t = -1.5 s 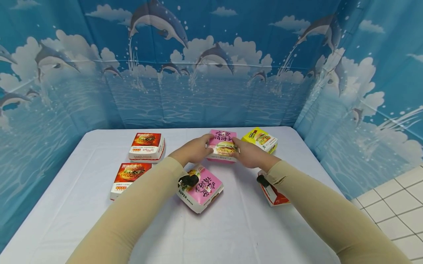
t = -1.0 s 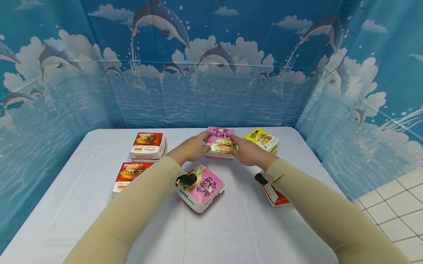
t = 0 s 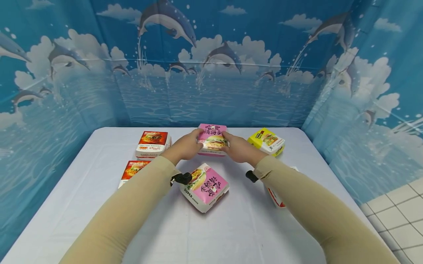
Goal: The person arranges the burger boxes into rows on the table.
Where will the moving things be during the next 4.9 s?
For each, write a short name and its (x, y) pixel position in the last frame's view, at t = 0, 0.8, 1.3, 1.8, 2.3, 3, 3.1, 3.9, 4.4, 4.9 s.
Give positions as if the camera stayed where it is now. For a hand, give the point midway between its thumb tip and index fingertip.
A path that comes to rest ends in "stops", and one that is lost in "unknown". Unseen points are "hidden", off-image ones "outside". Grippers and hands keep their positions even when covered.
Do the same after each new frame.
pink burger box: (213, 139) (203, 140) (201, 142) (199, 144) (198, 146) stops
left hand: (210, 136) (201, 136) (198, 138) (196, 140) (195, 142) stops
right hand: (227, 139) (218, 139) (215, 141) (213, 143) unknown

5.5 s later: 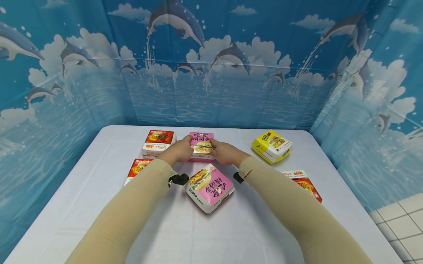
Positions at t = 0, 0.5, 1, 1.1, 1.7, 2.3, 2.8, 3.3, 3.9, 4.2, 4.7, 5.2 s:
left hand: (200, 142) (199, 142) (198, 140) (199, 140) (203, 141) (206, 145) (210, 154) (212, 167) (211, 178) stops

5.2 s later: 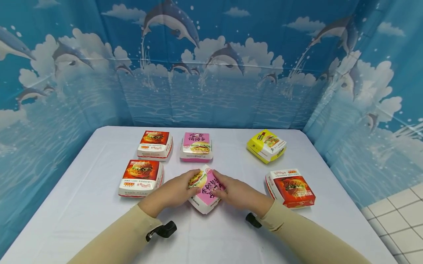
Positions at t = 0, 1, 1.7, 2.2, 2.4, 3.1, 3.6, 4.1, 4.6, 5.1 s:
pink burger box: (206, 189) (205, 190) (206, 191) (205, 192) (204, 192) (203, 190) (202, 188) (201, 187) (200, 185) (198, 185)
left hand: (207, 179) (206, 182) (210, 176) (205, 180) (203, 182) (204, 181) (202, 182) (202, 181) (200, 181) (197, 181)
right hand: (218, 181) (218, 188) (217, 192) (221, 193) (223, 193) (222, 193) (216, 191) (214, 189) stops

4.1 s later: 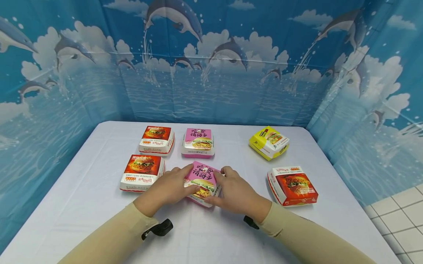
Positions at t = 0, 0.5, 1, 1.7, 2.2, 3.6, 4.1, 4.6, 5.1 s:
pink burger box: (203, 183) (202, 181) (199, 180) (197, 179) (196, 178) (194, 179) (195, 180) (204, 178) (204, 178)
left hand: (203, 177) (201, 177) (199, 177) (198, 177) (197, 176) (195, 175) (194, 176) (197, 169) (211, 154)

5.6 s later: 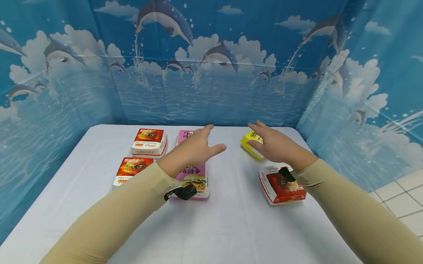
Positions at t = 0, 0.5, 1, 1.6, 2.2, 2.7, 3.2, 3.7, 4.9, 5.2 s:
left hand: (225, 135) (246, 131) (257, 135) (260, 141) (261, 143) (259, 142) (258, 142) (256, 140) (247, 134) (244, 135)
right hand: (254, 134) (268, 129) (275, 133) (275, 139) (276, 141) (275, 142) (276, 142) (274, 141) (267, 136) (264, 137)

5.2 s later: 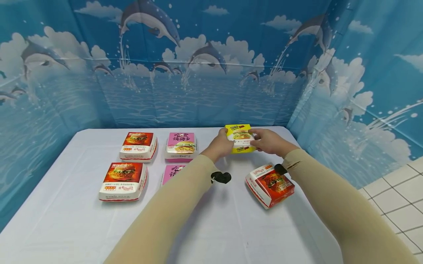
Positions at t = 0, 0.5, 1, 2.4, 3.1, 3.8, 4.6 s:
yellow burger box: (240, 139) (236, 139) (232, 140) (225, 145) stops
left hand: (235, 136) (231, 136) (227, 137) (220, 143) stops
right hand: (255, 137) (251, 137) (247, 138) (239, 145) stops

